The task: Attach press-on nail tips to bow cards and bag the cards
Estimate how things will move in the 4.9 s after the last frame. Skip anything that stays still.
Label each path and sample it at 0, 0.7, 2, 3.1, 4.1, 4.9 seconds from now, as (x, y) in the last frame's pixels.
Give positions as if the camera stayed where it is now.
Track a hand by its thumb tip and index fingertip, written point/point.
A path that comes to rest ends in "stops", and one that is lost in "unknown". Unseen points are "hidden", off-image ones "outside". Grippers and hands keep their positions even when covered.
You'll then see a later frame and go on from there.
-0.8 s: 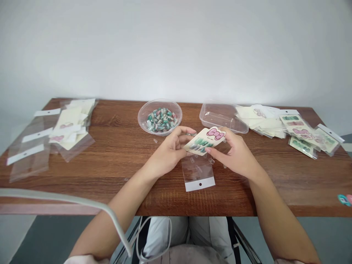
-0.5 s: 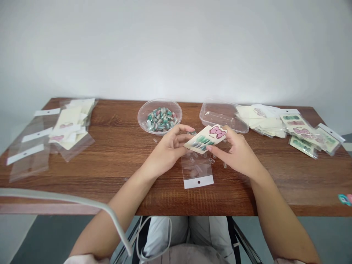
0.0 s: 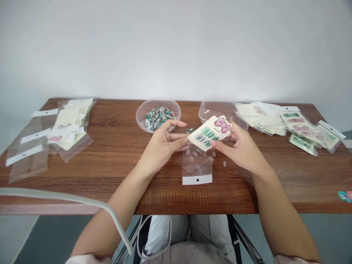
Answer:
cream bow card with green nail tips: (210, 133) (207, 136) (201, 141) (194, 157) (208, 140) (206, 140)
clear plastic bag with white header: (197, 161) (191, 160) (188, 161) (183, 167) (192, 146) (190, 145)
left hand: (193, 140)/(184, 128) (194, 136)/(187, 131) (193, 135)/(187, 131) (196, 141)/(193, 136) (203, 155)/(201, 122) (203, 156)/(195, 118)
right hand: (209, 142)/(210, 128) (208, 144)/(213, 138) (204, 147)/(207, 140) (202, 154)/(200, 166) (216, 133)/(221, 149) (209, 138)/(213, 151)

